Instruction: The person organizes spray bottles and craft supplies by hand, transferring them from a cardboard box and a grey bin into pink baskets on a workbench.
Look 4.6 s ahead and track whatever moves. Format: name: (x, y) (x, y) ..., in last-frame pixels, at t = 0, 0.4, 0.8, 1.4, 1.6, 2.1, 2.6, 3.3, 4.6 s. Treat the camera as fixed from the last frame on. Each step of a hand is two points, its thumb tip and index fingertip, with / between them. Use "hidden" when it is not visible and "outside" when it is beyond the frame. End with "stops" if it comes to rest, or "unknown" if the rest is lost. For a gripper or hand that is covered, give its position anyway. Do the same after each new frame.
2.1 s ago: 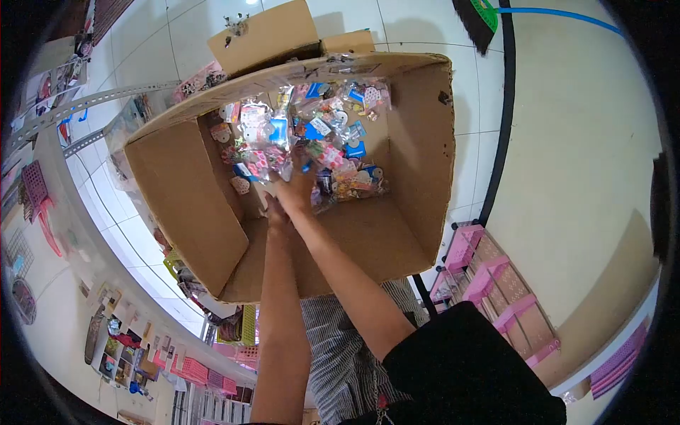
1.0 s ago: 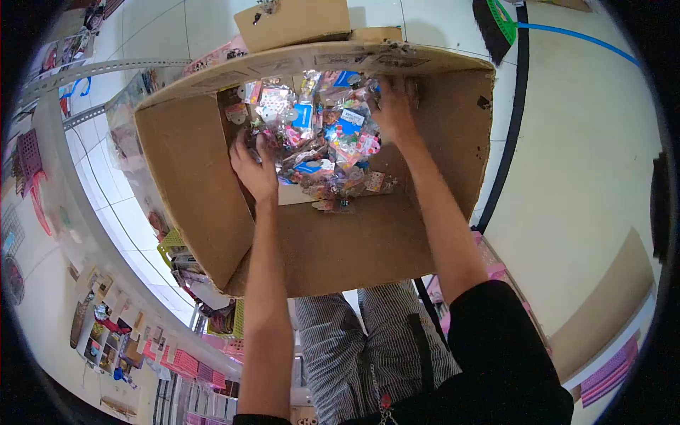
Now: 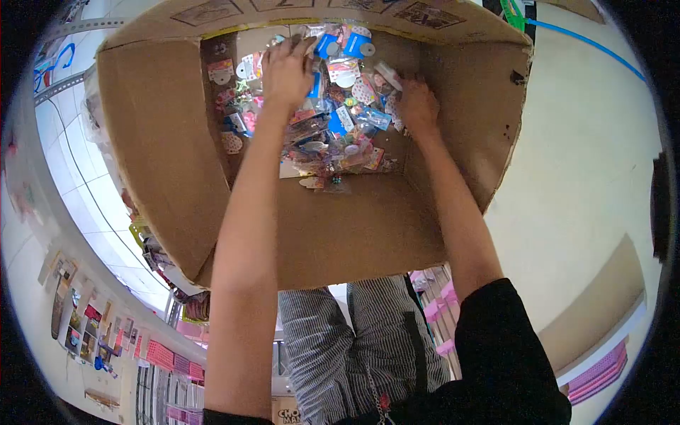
white spray bottle: (389, 76) (336, 144) (151, 348) (158, 364) (158, 357) (159, 355) (158, 354) (158, 354) hidden
pile of plastic accessory packets: (313, 112) (291, 131) stops
left hand: (308, 58)/(310, 37) (283, 128)/(304, 115) (149, 345)/(143, 314) (159, 363)/(161, 362) (158, 352)/(159, 353) (161, 345)/(161, 346) (166, 344)/(169, 349) (131, 349)/(126, 350) (151, 417)/(148, 413)
right hand: (395, 97)/(403, 80) (347, 161)/(336, 145) (174, 354)/(163, 325) (161, 323)/(155, 314) (167, 306)/(160, 297) (169, 300)/(162, 293) (172, 293)/(164, 285) (174, 297)/(170, 289) outside

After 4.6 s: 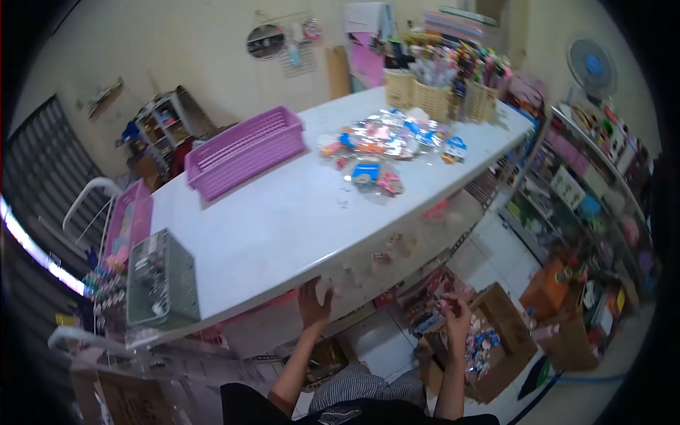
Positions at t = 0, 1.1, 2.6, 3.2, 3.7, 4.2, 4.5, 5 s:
purple perforated basket: (246, 152) (255, 152) (290, 220) stops
white spray bottle: hidden hidden (318, 321) (244, 368) (206, 256) (215, 254) stops
pale pink spray bottle: hidden hidden (337, 310) (317, 292) (217, 239) (213, 237) (214, 244) (214, 244)
left hand: (331, 288)/(317, 280) (283, 366)/(283, 362) (324, 318)/(316, 311) (243, 390)/(213, 383) (198, 247)/(187, 229) (206, 264)/(196, 243) (205, 268)/(186, 243) (350, 302)/(344, 294)
right hand: (442, 303)/(444, 297) (297, 160)/(297, 143) (346, 302)/(338, 298) (329, 290)/(311, 250) (207, 227)/(201, 214) (224, 231)/(191, 208) (242, 200)/(202, 178) (420, 262)/(410, 254)

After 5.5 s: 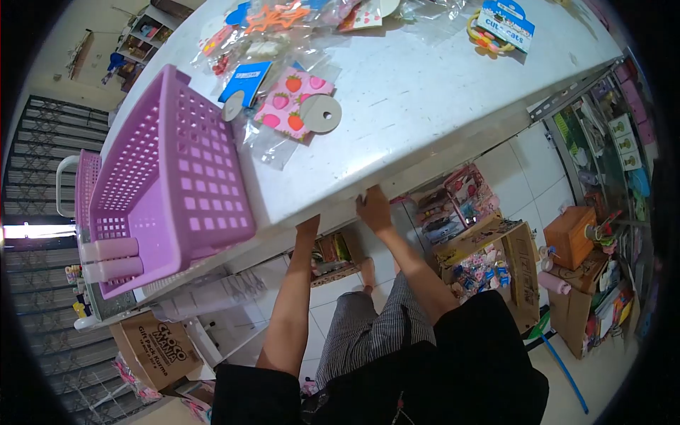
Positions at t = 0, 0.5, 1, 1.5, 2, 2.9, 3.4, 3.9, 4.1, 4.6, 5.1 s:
lilac spray bottle: hidden (351, 199) (186, 399) (56, 259) (90, 227) (96, 236) (100, 244) (93, 255) (86, 249) (93, 235) (93, 245)
peach spray bottle: hidden (372, 188) (385, 347) (97, 261) (107, 204) (120, 198) (117, 199) (119, 201) (115, 231) (108, 258) (109, 258)
left hand: (314, 194)/(302, 183) (353, 200)/(349, 192) (183, 424)/(156, 406) (52, 256)/(44, 233) (87, 225)/(84, 206) (91, 233)/(81, 222) (91, 241)/(85, 235) (71, 251)/(80, 232) (67, 253)/(70, 231) (82, 229)/(84, 217) (72, 257)/(63, 230)
right hand: (354, 200)/(360, 182) (370, 192)/(369, 180) (392, 391)/(386, 358) (84, 292)/(73, 266) (84, 218)/(81, 199) (103, 208)/(92, 191) (95, 212)/(87, 197) (93, 206)/(88, 189) (94, 245)/(86, 225) (98, 290)/(92, 261) (96, 247)/(82, 226)

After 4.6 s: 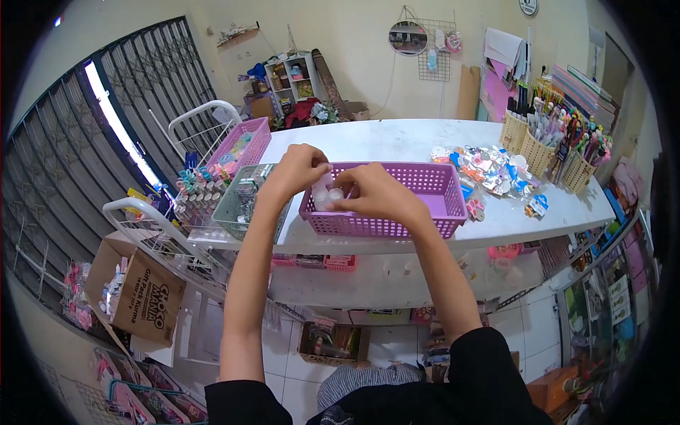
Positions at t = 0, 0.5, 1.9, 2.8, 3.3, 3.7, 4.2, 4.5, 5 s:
lilac spray bottle: (327, 178) (335, 183) (341, 185) (331, 187) (341, 181) (349, 189) (346, 182) (338, 184) (337, 187)
left hand: (328, 168)/(324, 164) (326, 171)/(323, 153) (327, 196)/(324, 177) (319, 208)/(326, 175) (314, 182)/(319, 173) (325, 205)/(326, 179) (309, 203)/(311, 188) (318, 179)/(313, 174) (325, 181)/(324, 174)
right hand: (337, 204)/(339, 189) (343, 187)/(335, 167) (338, 194)/(341, 171) (355, 210)/(335, 177) (362, 207)/(348, 190) (362, 215)/(349, 197) (350, 199)/(346, 176) (348, 199)/(339, 178) (350, 207)/(337, 184)

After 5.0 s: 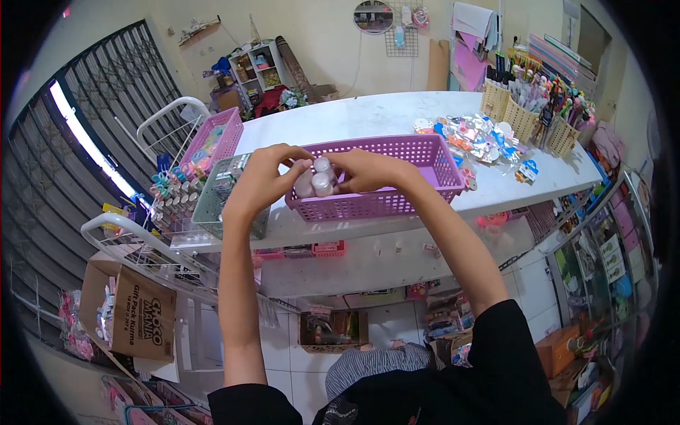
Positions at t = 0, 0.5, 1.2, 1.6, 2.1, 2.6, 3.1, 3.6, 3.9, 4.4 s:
white bottle with purple label: hidden hidden hidden hidden (381, 285) (331, 278) (279, 109) (299, 144) (301, 150) (305, 146)
white bottle with pale label: hidden hidden hidden hidden (412, 275) (429, 223) (362, 118) (320, 145) (315, 148) (316, 152)
left hand: (310, 163)/(308, 156) (305, 154)/(307, 157) (387, 256)/(382, 257) (381, 250)/(374, 246) (379, 286)/(370, 271) (332, 289)/(278, 277) (288, 105)/(265, 94) (304, 154)/(305, 138) (305, 148)/(308, 136) (291, 107)/(288, 89)
right hand: (338, 190)/(321, 167) (343, 190)/(322, 176) (446, 270)/(437, 268) (391, 247)/(392, 236) (410, 274)/(406, 260) (439, 232)/(464, 183) (361, 104)/(369, 82) (324, 144)/(318, 127) (325, 146)/(314, 130) (408, 135)/(394, 96)

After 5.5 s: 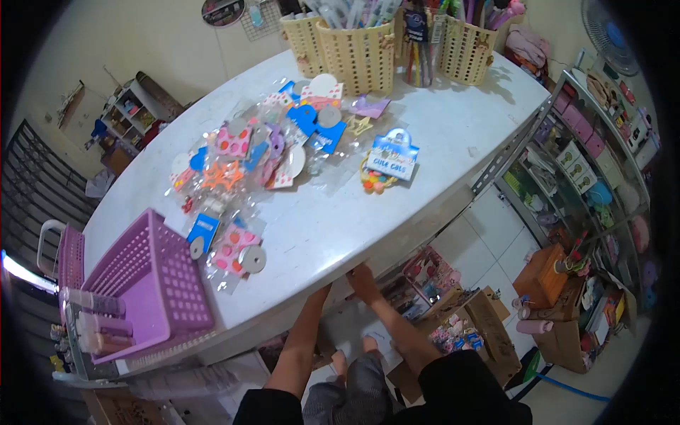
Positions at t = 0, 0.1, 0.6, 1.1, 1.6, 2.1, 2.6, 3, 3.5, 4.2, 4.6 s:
white spray bottle with clear cap: hidden hidden outside (95, 314) (108, 328) hidden hidden hidden hidden (111, 327) (111, 327)
spray bottle with red-edged label: hidden (355, 275) outside (100, 299) (98, 312) hidden hidden hidden hidden (99, 314) (99, 314)
cream bottle with dark label: hidden hidden hidden hidden hidden hidden hidden (359, 269) outside hidden hidden
white bottle with yellow label: hidden hidden hidden hidden hidden hidden hidden hidden (352, 424) (66, 286) (84, 274)
left hand: (328, 274)/(327, 268) (328, 280)/(323, 270) outside (98, 339)/(67, 327) (97, 342)/(87, 342) outside (375, 271)/(365, 251) (365, 274)/(357, 265) outside/(238, 408) unknown
right hand: (346, 272)/(348, 261) (348, 279)/(353, 269) outside (97, 317)/(90, 296) (103, 328)/(87, 308) outside (385, 250)/(394, 228) (377, 247)/(384, 239) outside/(340, 416) (54, 283)/(57, 256) (87, 283)/(83, 263)

